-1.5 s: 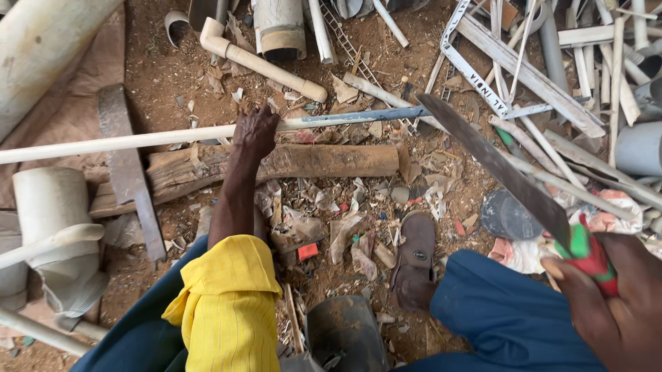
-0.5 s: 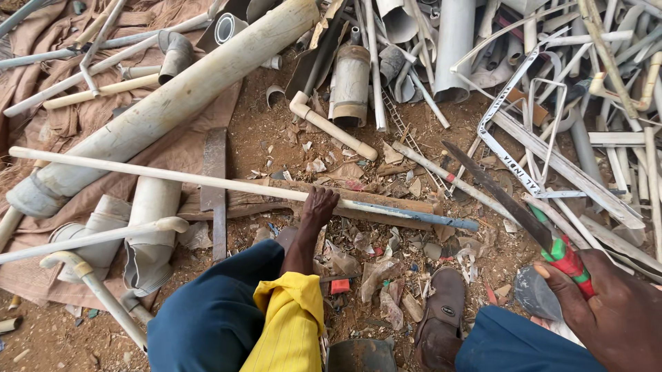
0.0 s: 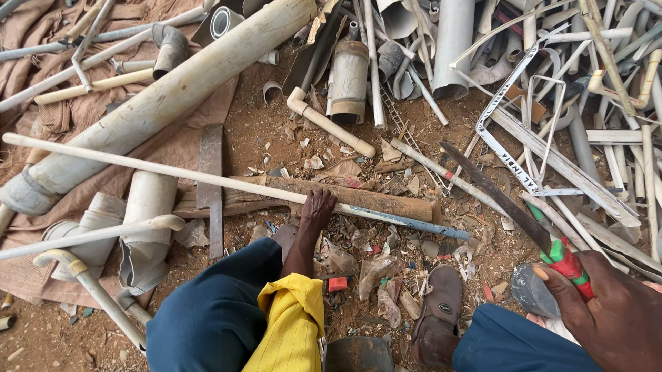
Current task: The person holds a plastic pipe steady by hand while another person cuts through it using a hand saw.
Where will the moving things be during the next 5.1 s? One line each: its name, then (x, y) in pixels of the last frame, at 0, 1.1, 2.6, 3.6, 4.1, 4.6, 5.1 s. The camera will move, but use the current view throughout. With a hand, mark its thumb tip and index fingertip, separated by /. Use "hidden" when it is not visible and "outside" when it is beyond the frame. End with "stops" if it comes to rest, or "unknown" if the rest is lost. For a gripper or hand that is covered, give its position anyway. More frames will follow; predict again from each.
long white plastic pipe with blue end: (238, 185) (243, 184) (235, 192) (266, 201) (277, 198) (279, 209) (280, 213)
saw blade knife with red and green handle: (522, 219) hidden (535, 234) (553, 267) (543, 263) (538, 262) (536, 264)
left hand: (328, 206)/(334, 197) (328, 210)/(329, 201) (320, 198)/(321, 190) (343, 217)/(334, 206) (354, 211)/(339, 207) (359, 215)/(344, 210) (358, 219)/(342, 209)
right hand: (545, 273)/(568, 268) (524, 286)/(537, 290) (561, 289)/(580, 278) (577, 319)/(611, 316) (561, 311)/(596, 306) (563, 312)/(601, 312) (568, 315)/(601, 311)

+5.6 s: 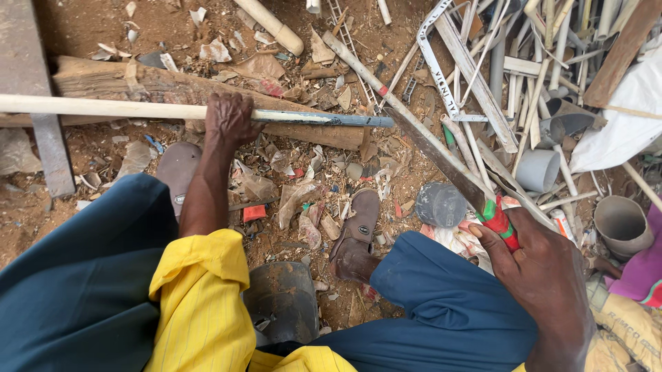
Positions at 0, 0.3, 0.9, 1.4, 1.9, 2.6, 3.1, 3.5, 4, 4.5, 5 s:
long white plastic pipe with blue end: (140, 110) (138, 102) (143, 109) (152, 110) (156, 114) (162, 115) stops
saw blade knife with red and green handle: (457, 176) (429, 171) (336, 131) (325, 144) (333, 146) (336, 147) (338, 148) (345, 151) (365, 146) (359, 147) (359, 146)
right hand: (479, 230)/(502, 220) (449, 217)/(468, 212) (337, 151)/(343, 166) (329, 164)/(333, 169) (332, 168)/(336, 172) (329, 169)/(331, 175) (332, 173)/(335, 177) (343, 173)/(346, 176) (356, 174)/(355, 179) (350, 170)/(351, 176) (352, 171)/(350, 179)

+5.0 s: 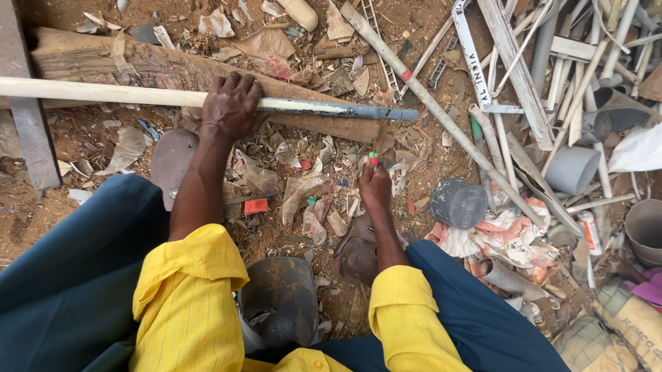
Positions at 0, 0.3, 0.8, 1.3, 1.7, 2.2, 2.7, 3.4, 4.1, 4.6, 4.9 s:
saw blade knife with red and green handle: (376, 134) (310, 137) (302, 139) (301, 138) (328, 139) (340, 136) (315, 139) (367, 137) (380, 138) (362, 138) (357, 137)
right hand: (366, 163)/(363, 171) (324, 169)/(329, 169) (318, 174)/(324, 173) (318, 174)/(326, 169) (331, 167)/(333, 173) (340, 164)/(343, 168) (327, 172)/(330, 170) (357, 164)/(358, 168) (366, 163)/(361, 180) (355, 163)/(352, 178) (349, 162)/(347, 175)

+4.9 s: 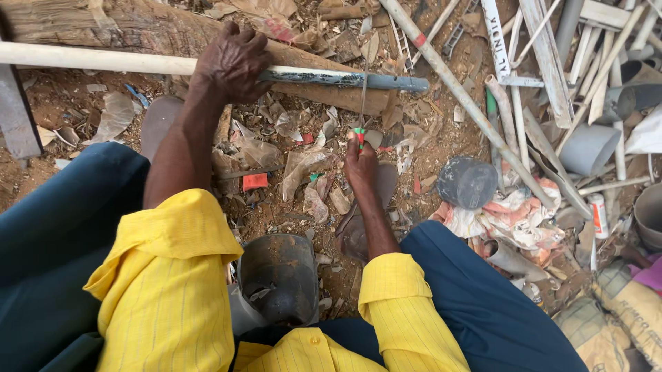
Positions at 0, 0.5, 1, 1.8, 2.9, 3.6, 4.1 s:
saw blade knife with red and green handle: (362, 110) (355, 110) (351, 113) (322, 117) (352, 109) (299, 111) (354, 109)
left hand: (272, 85)/(258, 61) (264, 88)/(265, 46) (260, 88)/(264, 47) (273, 88)/(261, 52) stops
right hand: (353, 137)/(351, 151) (347, 138)/(346, 152) (345, 141)/(343, 147) (324, 146)/(328, 150) (345, 141)/(343, 145) (321, 145)/(325, 146) (343, 138)/(344, 145)

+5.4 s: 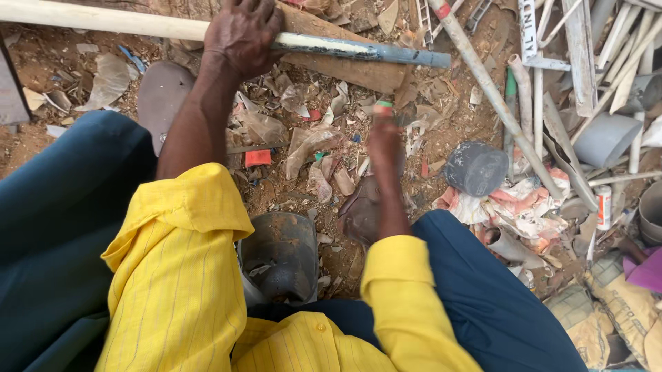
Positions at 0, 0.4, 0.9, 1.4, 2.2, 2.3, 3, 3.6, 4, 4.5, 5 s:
saw blade knife with red and green handle: (391, 85) (344, 87) (376, 86) (377, 85) (406, 85) (402, 85) (346, 91) (404, 88) (354, 92) (369, 91) (364, 89)
right hand: (383, 113)/(374, 117) (354, 117)/(353, 127) (363, 118)/(359, 131) (364, 118)/(358, 134) (391, 115)/(387, 125) (383, 111)/(376, 128) (359, 120)/(359, 128) (391, 113)/(384, 127) (360, 119)/(362, 124) (366, 121)/(365, 122) (361, 119)/(364, 125)

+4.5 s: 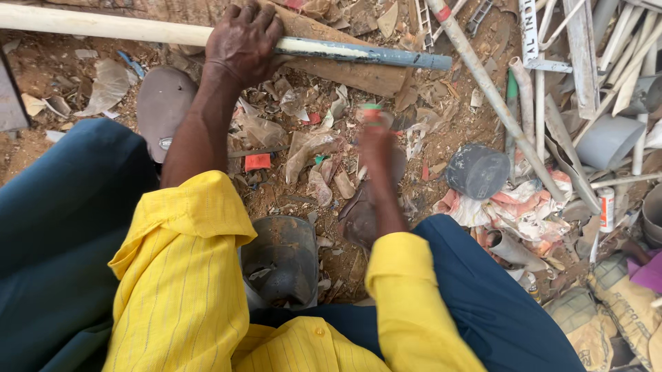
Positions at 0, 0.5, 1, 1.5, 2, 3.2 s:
saw blade knife with red and green handle: (370, 90) (366, 88) (383, 84) (380, 84) (384, 85) (321, 84)
right hand: (368, 120)/(366, 122) (362, 119)/(366, 124) (370, 114)/(368, 124) (370, 116)/(367, 123) (376, 115)/(373, 122) (332, 125)/(334, 128)

